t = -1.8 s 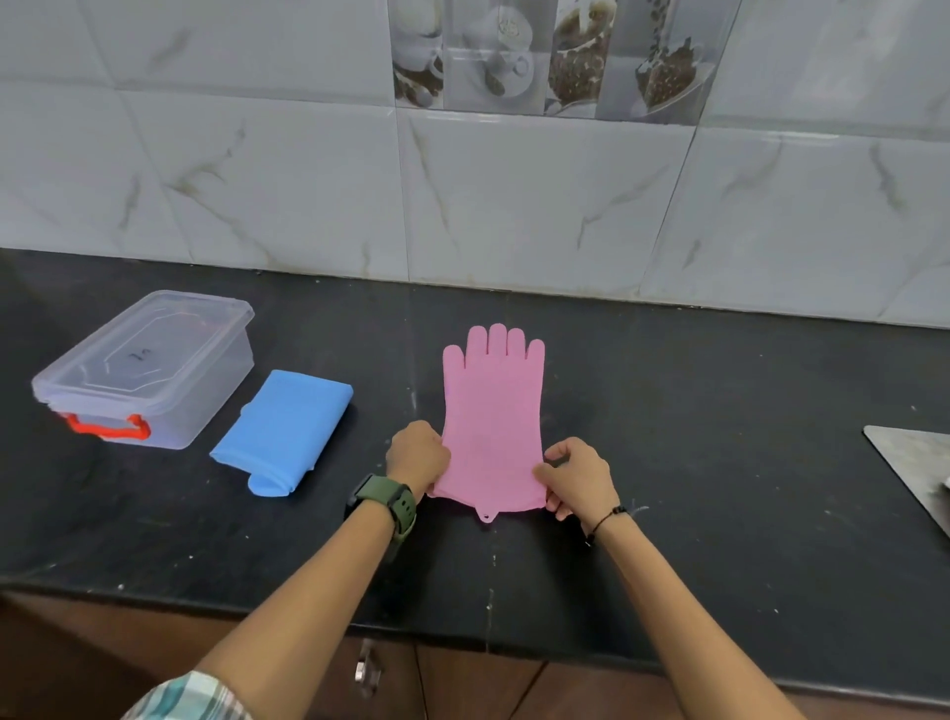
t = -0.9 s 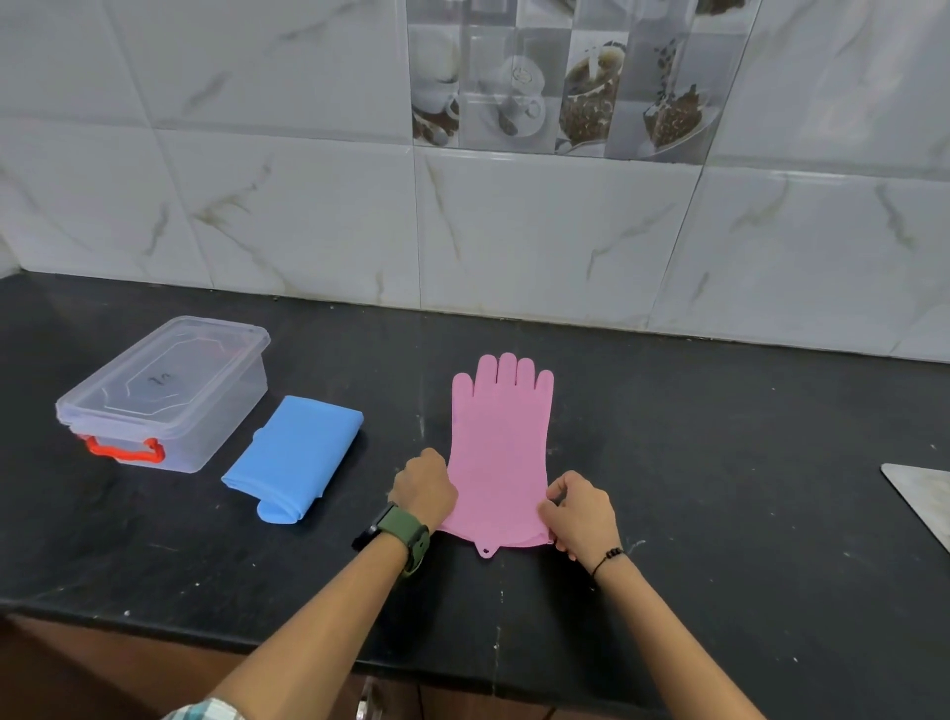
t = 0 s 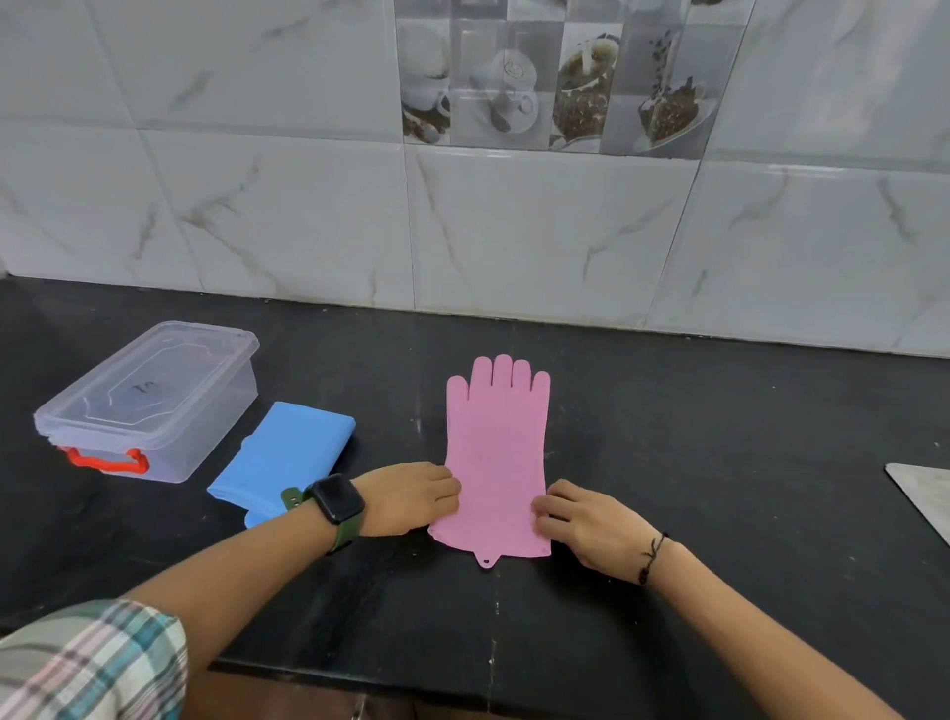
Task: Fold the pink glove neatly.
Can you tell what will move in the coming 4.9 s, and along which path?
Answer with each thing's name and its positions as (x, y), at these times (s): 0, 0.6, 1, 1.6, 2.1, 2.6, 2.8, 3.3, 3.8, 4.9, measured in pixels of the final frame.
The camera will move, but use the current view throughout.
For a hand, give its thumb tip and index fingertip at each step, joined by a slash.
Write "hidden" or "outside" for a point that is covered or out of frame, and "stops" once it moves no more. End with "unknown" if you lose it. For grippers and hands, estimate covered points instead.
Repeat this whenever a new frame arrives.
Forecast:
pink rubber glove: (496, 462) (500, 429) (502, 423) (499, 423) (500, 423) (498, 425) (498, 424) (499, 414) (499, 413) (496, 379)
left hand: (443, 492)/(451, 487) (452, 446)/(473, 457) (450, 423)/(452, 435) (456, 411)/(451, 424) (436, 462)/(458, 447) (435, 433)/(473, 409) (445, 428)/(472, 409) (444, 414)/(463, 407) (448, 411)/(465, 410) (466, 376)/(449, 387)
right hand: (558, 527)/(539, 526) (558, 466)/(535, 462) (562, 434)/(550, 441) (554, 424)/(552, 409) (543, 427)/(541, 422) (563, 463)/(535, 431) (564, 465)/(530, 432) (538, 436)/(527, 426) (542, 446)/(526, 417) (533, 372)/(538, 396)

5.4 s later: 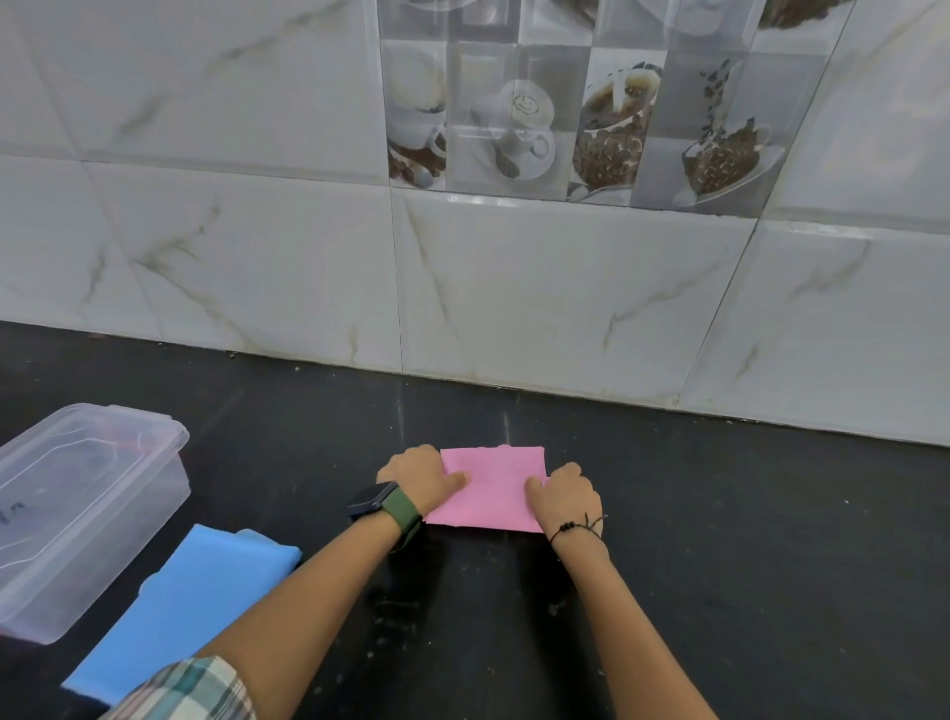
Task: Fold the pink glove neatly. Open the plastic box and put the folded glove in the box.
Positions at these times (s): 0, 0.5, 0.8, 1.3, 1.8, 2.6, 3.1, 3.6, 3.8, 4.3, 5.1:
pink rubber glove: (491, 487) (493, 487) (494, 485) (492, 493) (366, 582) (315, 680) (331, 674) (318, 686) (311, 686) (309, 677) (287, 688)
left hand: (464, 466)/(432, 468) (464, 469)/(442, 477) (466, 462)/(446, 468) (463, 486)/(450, 491) (333, 605)/(322, 596) (284, 703)/outside (311, 684)/(281, 621) (231, 661)/(251, 632) (232, 667)/(248, 649) (326, 687)/(319, 681) (195, 575)/(194, 534)
right hand: (541, 481)/(556, 486) (534, 465)/(539, 494) (538, 464)/(540, 485) (522, 492)/(537, 489) (398, 540)/(398, 545) (345, 588)/(355, 576) (323, 600)/(301, 573) (331, 571)/(310, 572) (323, 586)/(306, 592) (305, 629)/(312, 647) (189, 507)/(190, 515)

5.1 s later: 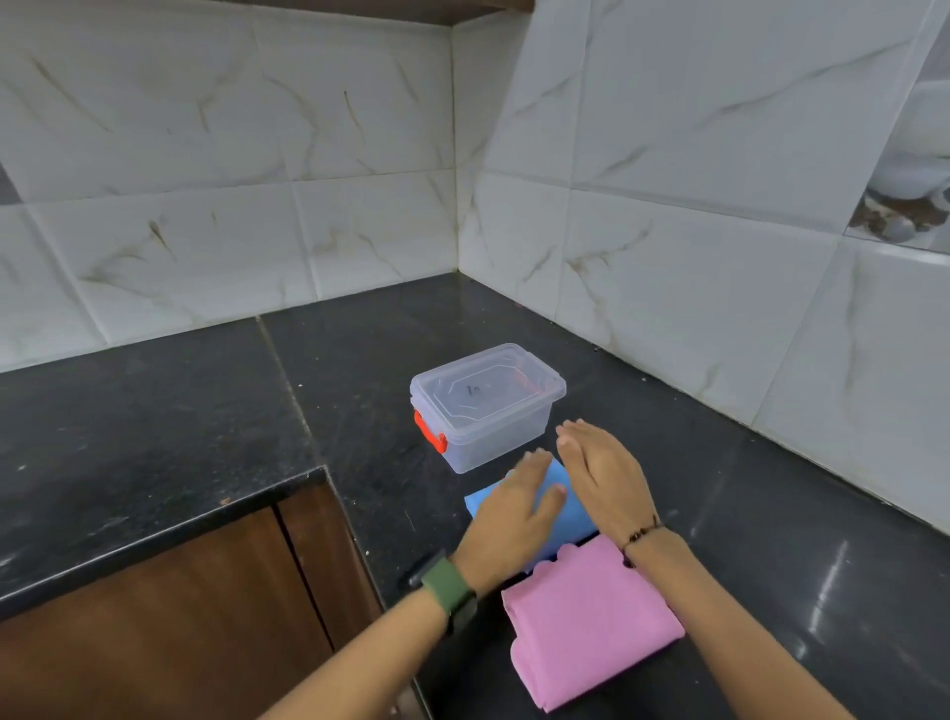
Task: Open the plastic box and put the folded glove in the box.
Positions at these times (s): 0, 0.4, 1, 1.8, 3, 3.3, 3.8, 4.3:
clear plastic box with red handles: (491, 420) (492, 420) (490, 417) (638, 403) outside outside outside outside
clear plastic lid: (487, 387) (484, 385) (480, 386) (635, 357) outside outside outside outside
left hand: (562, 482)/(564, 457) (443, 404)/(455, 408) (443, 413)/(416, 402) (565, 367)/(558, 365) (768, 633)/(774, 625) (761, 645)/(764, 638) (758, 639)/(749, 636) (760, 648)/(741, 617)
right hand: (568, 438)/(560, 444) (554, 368)/(562, 385) (536, 371)/(540, 374) (740, 356)/(744, 356) outside outside outside outside

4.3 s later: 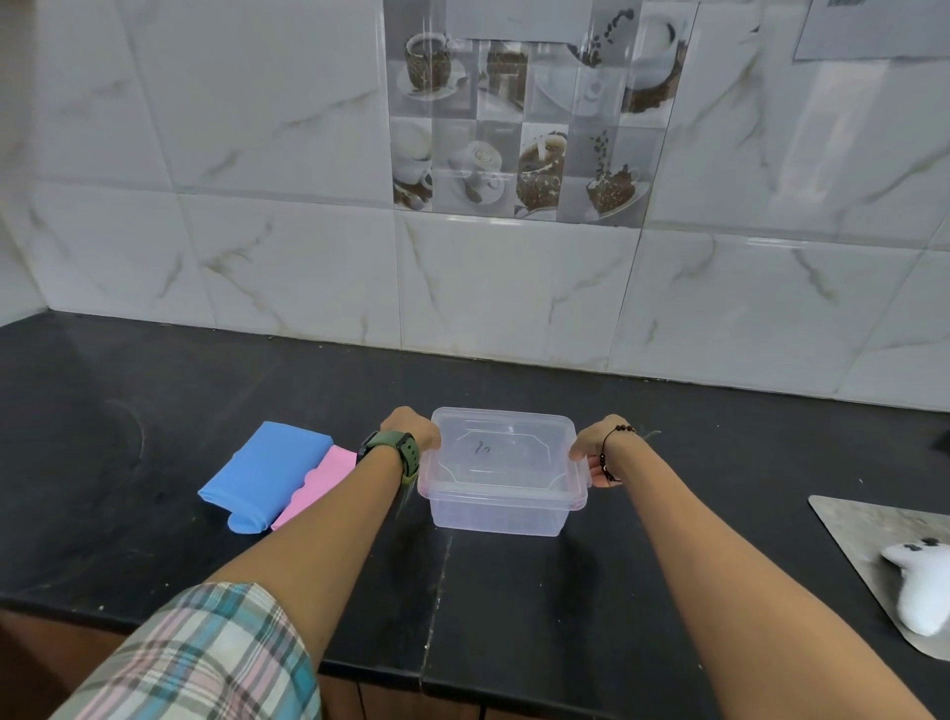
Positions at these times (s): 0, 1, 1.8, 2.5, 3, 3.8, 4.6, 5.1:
clear plastic lid: (503, 454) (505, 461) (505, 460) (511, 452) (497, 486) (495, 579) (492, 596) (493, 597)
left hand: (432, 441)/(422, 436) (441, 448)/(435, 445) (438, 449)/(430, 448) (434, 433)/(429, 425) (405, 478)/(398, 473) (387, 572)/(397, 562) (400, 605)/(428, 546) (408, 613)/(431, 549)
right hand: (577, 465)/(579, 460) (577, 471)/(583, 472) (568, 460)/(577, 463) (583, 454)/(587, 453) (595, 492)/(590, 480) (592, 595)/(595, 599) (571, 613)/(555, 564) (568, 612)/(554, 557)

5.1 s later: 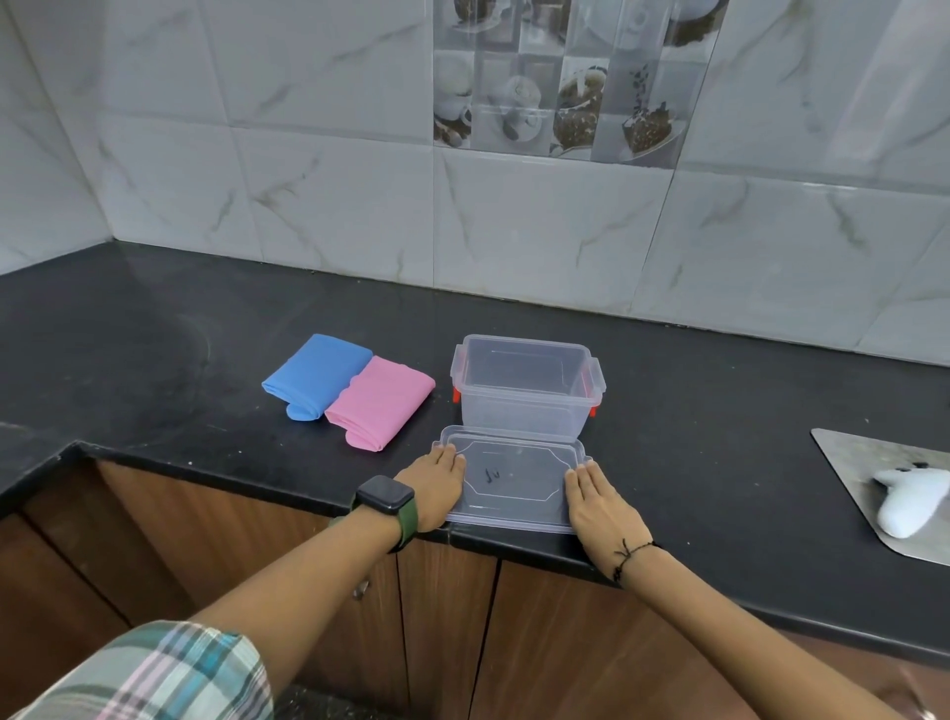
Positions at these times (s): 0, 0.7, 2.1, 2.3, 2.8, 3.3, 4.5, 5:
pink rubber glove: (380, 401) (380, 401) (388, 394) (390, 393) (396, 386) (392, 368) (544, 285) (525, 339)
clear plastic lid: (512, 480) (505, 450) stops
left hand: (439, 490)/(459, 443) (418, 372)/(437, 383) (365, 404)/(356, 412) (360, 399)/(351, 406) (375, 403)/(368, 398) (370, 391)/(347, 389) (489, 304)/(489, 300) (485, 347)/(479, 346)
right hand: (577, 496)/(567, 452) (486, 380)/(477, 388) (390, 377)/(403, 374) (392, 383)/(404, 376) (391, 383)/(405, 374) (391, 355)/(400, 353) (561, 301)/(568, 301) (555, 363)/(570, 358)

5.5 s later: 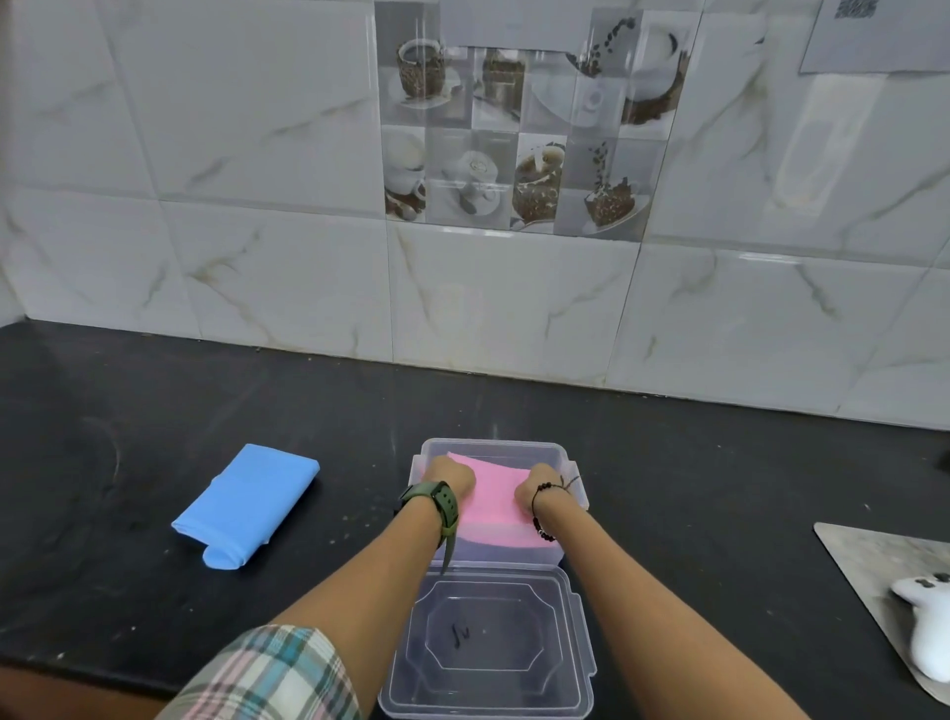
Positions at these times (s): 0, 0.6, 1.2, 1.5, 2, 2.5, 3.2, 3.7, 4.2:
pink rubber glove: (497, 503) (509, 512) (503, 508) (503, 500) (462, 496) stops
folded blue rubber glove: (246, 503) (246, 503) (246, 503) (246, 503) (246, 503) (246, 503) (246, 503) (263, 488) (258, 489)
left hand: (454, 478)/(461, 478) (471, 477)/(457, 463) (477, 498)/(483, 479) (479, 476)/(480, 469) (365, 335)/(343, 353) (118, 291)/(103, 322) (163, 435)/(151, 467) (218, 527)/(222, 539) (240, 515)/(227, 525)
right hand: (530, 488)/(526, 490) (523, 508)/(525, 496) (514, 487)/(515, 470) (514, 466)/(516, 472) (439, 335)/(451, 349) (271, 289)/(283, 314) (260, 392)/(277, 414) (272, 447)/(286, 449) (275, 483)/(285, 464)

